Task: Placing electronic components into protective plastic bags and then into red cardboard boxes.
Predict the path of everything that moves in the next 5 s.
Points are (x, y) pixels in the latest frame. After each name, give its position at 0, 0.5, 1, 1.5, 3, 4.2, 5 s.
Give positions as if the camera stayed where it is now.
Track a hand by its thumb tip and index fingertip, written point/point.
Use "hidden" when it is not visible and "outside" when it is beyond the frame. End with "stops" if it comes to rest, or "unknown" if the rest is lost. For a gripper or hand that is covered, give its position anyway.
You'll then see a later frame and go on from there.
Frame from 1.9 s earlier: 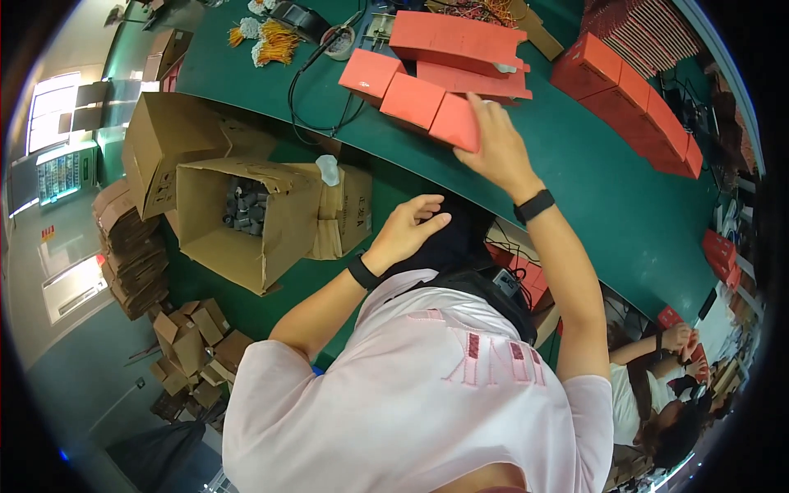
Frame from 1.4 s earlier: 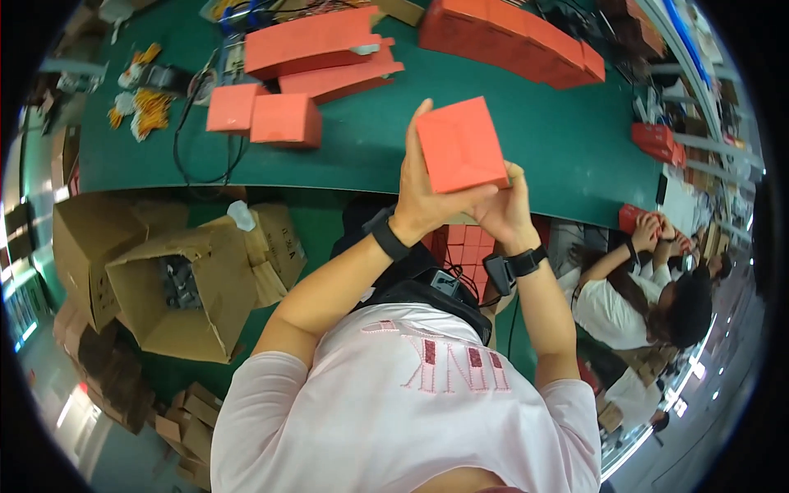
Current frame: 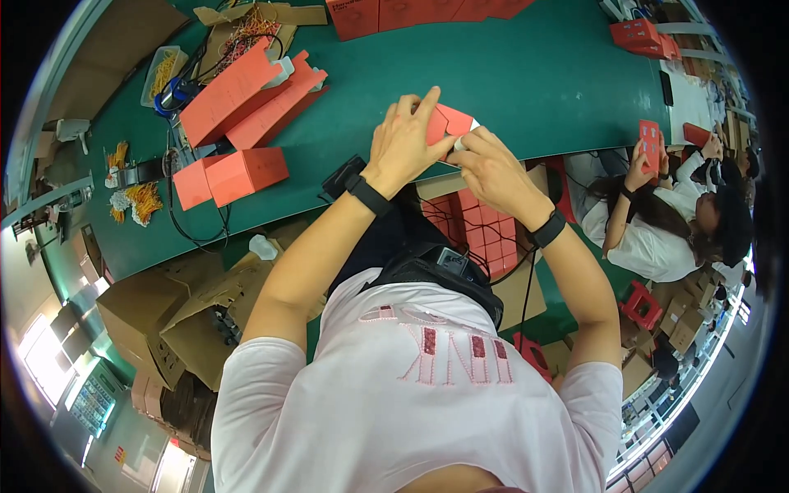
red cardboard box: (449, 127) (440, 137) (462, 144) (392, 123) (388, 124) (358, 121) (358, 121)
white protective bag: hidden (438, 135) (452, 127) (461, 121) (535, 100) (488, 125) (435, 92)
clear plastic tray: hidden (446, 138) (466, 124) (476, 116) (488, 100) stops
left hand: (449, 134)/(432, 90) (421, 124)/(425, 104) (455, 165)/(470, 122) (396, 146)/(401, 98) (450, 145)/(448, 88) (434, 107)/(429, 84) (421, 61)/(453, 68)
right hand: (470, 166)/(450, 158) (464, 157)/(459, 119) (493, 157)/(496, 148) (477, 113)/(476, 106) (593, 101)/(583, 98) (552, 126)/(533, 105) (508, 189)/(510, 152)

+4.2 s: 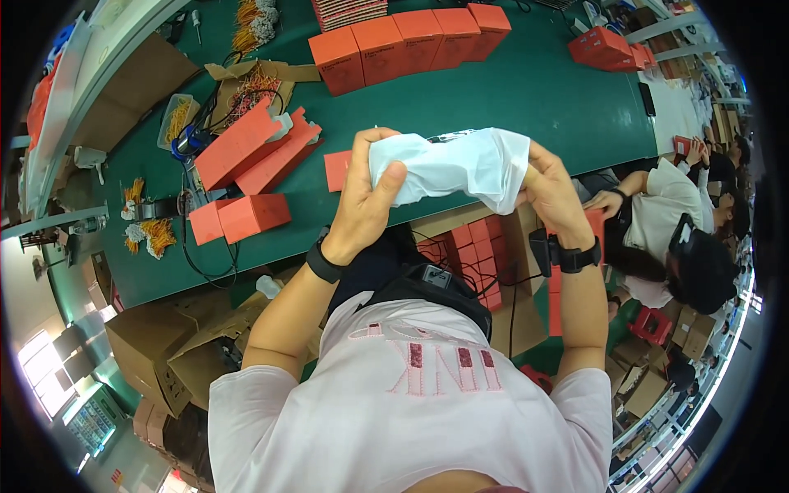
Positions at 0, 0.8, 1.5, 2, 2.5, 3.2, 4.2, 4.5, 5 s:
red cardboard box: (345, 170) (345, 170) (345, 170) (345, 170) (345, 170) (345, 170) (345, 170) (345, 170) (374, 158)
white protective bag: (449, 166) (402, 143) (420, 138) (431, 141) (448, 108) (410, 167) (508, 206) (511, 155) (441, 158)
gray handheld electronic device: hidden (467, 214) (445, 207) (453, 211) (495, 167) hidden hidden hidden hidden
left hand: (396, 157)/(396, 137) (387, 118)/(419, 119) (385, 110)/(415, 108) (386, 108)/(413, 105) (471, 155)/(429, 112) (430, 152)/(453, 156) (504, 210)/(502, 193) (433, 195)/(438, 141) (420, 184)/(418, 137)
right hand: (509, 158)/(493, 142) (468, 220)/(472, 187) (451, 224)/(454, 191) (458, 230)/(469, 176) (489, 179)/(556, 129) (473, 191)/(466, 168) (484, 246)/(494, 219) (532, 184)/(534, 152) (482, 165)/(458, 143)

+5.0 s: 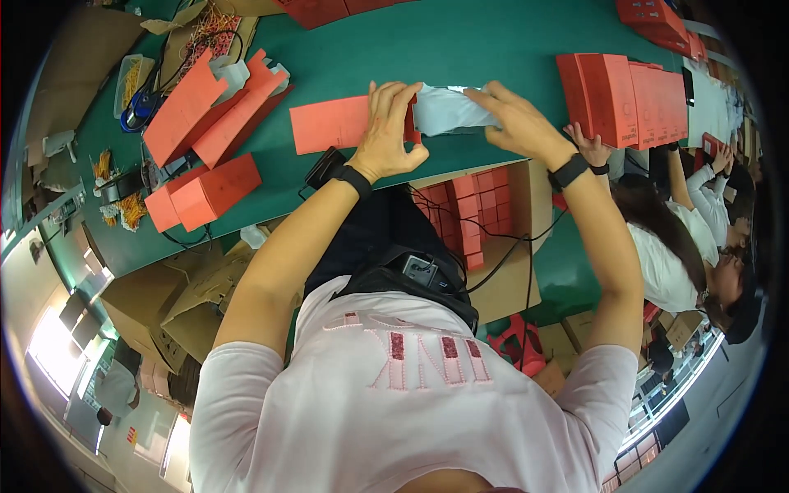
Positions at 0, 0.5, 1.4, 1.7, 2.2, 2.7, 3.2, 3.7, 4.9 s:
red cardboard box: (351, 123) (361, 117) (363, 117) (374, 120) (301, 165) (320, 172) (349, 167) (353, 171) (366, 165)
white protective bag: (449, 111) (452, 110) (449, 118) (469, 146) (403, 137) (403, 134) (385, 132) (382, 139) (398, 135)
clear plastic tray: (454, 106) (466, 99) (456, 116) (461, 157) (318, 157) (327, 163) (336, 163) (343, 170) (356, 160)
left hand: (418, 143)/(420, 85) (426, 142)/(434, 111) (424, 148)/(442, 103) (430, 184)/(429, 138) (405, 180)/(372, 128) (414, 172)/(369, 116) (397, 169)/(385, 117) (398, 174)/(376, 115) (409, 175)/(401, 113)
right hand: (500, 126)/(473, 94) (460, 119)/(466, 91) (456, 114)/(459, 100) (492, 171)/(504, 107) (445, 145)/(434, 102) (444, 136)/(440, 92) (441, 146)/(430, 105) (430, 136)/(421, 115) (436, 161)/(438, 141)

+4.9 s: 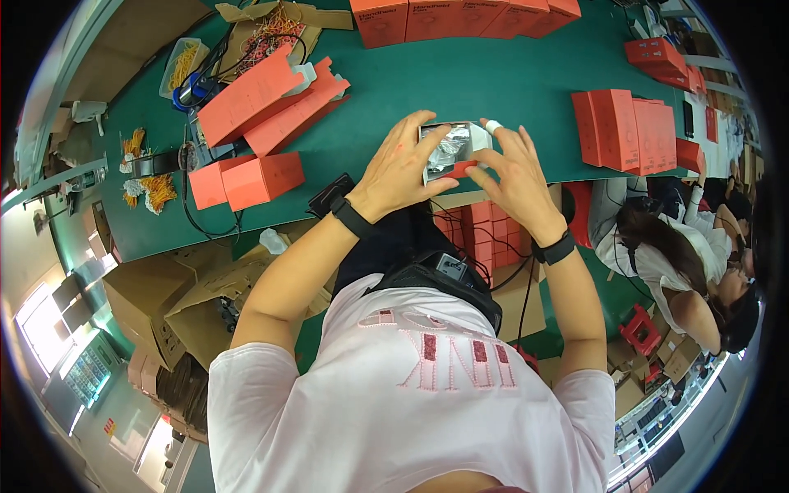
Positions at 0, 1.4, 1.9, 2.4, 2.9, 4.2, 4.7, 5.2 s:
red cardboard box: (446, 154) (449, 151) (455, 148) (448, 145) (454, 146) (560, 57) (555, 52) (548, 46)
white protective bag: (445, 148) (461, 139) hidden hidden hidden hidden hidden hidden
left hand: (451, 183)/(451, 129) (450, 106)/(446, 110) (456, 132)/(459, 107) (449, 188)/(457, 130) (455, 184)/(448, 112) (552, 23)/outside (542, 29)/(548, 0) (562, 163)/(572, 133)
right hand: (474, 173)/(477, 156) (462, 184)/(451, 166) (464, 166)/(480, 124) (455, 159)/(462, 126) (457, 157)/(462, 128) (549, 68)/(596, 61) (550, 63)/(593, 55) (541, 56)/(591, 41)

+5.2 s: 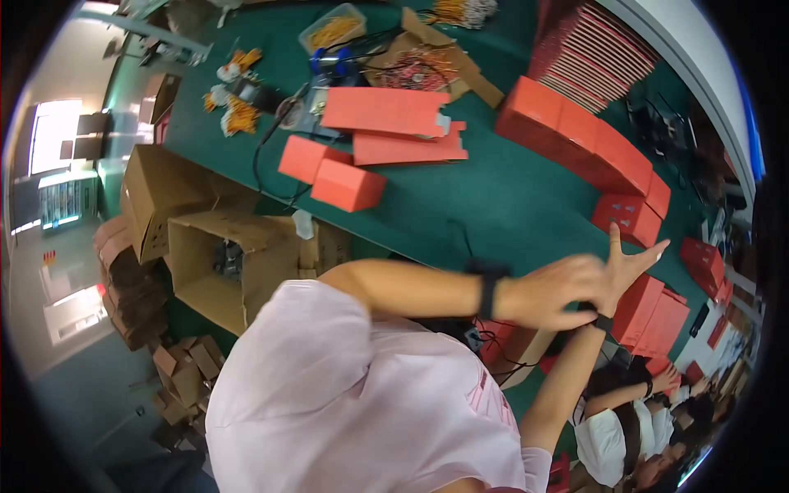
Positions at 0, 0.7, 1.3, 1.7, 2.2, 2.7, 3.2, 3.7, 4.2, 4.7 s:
red cardboard box: (348, 186) (379, 195) (454, 272) (493, 279) (502, 259) (502, 271) (504, 262) (511, 257) (462, 220) (452, 227)
left hand: (584, 320)/(605, 305) (384, 261)/(386, 239) (466, 298)/(448, 227) (485, 301)/(508, 244) (494, 271)/(519, 224) (496, 258)/(516, 231) (498, 231)/(518, 214) (485, 268)/(514, 219) (456, 238)/(477, 201) (480, 257)/(510, 222)
right hand: (618, 224)/(661, 233) (411, 187)/(424, 169) (481, 298)/(488, 272) (509, 288)/(531, 287) (517, 274)/(517, 263) (506, 289)/(506, 280) (512, 280)/(532, 257) (511, 271)/(539, 254) (521, 255)/(522, 243) (528, 259)/(531, 265)

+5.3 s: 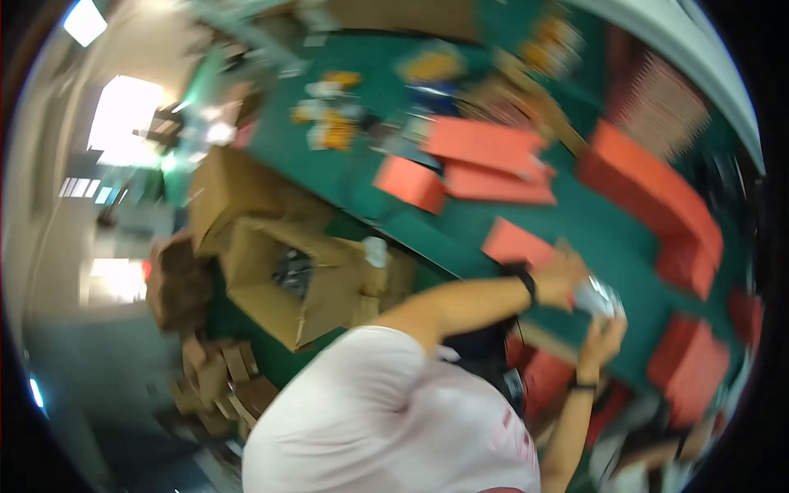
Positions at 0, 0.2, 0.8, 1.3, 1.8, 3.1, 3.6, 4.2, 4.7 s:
red cardboard box: (528, 253) (522, 260) (518, 253) (563, 317) stops
white protective bag: (597, 298) (606, 299) (605, 294) (646, 316) (603, 335) (605, 332) (603, 330) (617, 300) (620, 292)
gray handheld electronic device: hidden hidden hidden hidden hidden hidden (614, 398) (591, 387) (586, 378)
left hand: (568, 310)/(588, 280) (571, 313)/(599, 277) (572, 300)/(596, 263) (587, 284)/(597, 240) (589, 286)/(591, 255) (593, 268)/(596, 263) (604, 262)/(611, 263) (631, 283)/(639, 298) (629, 247)/(639, 267)
right hand: (603, 315)/(614, 305) (610, 298)/(625, 288) (604, 301)/(615, 298) (660, 349)/(654, 331) (633, 389)/(636, 385) (628, 372)/(644, 345) (595, 395)/(625, 371) (593, 394)/(603, 368) (583, 393)/(622, 358)

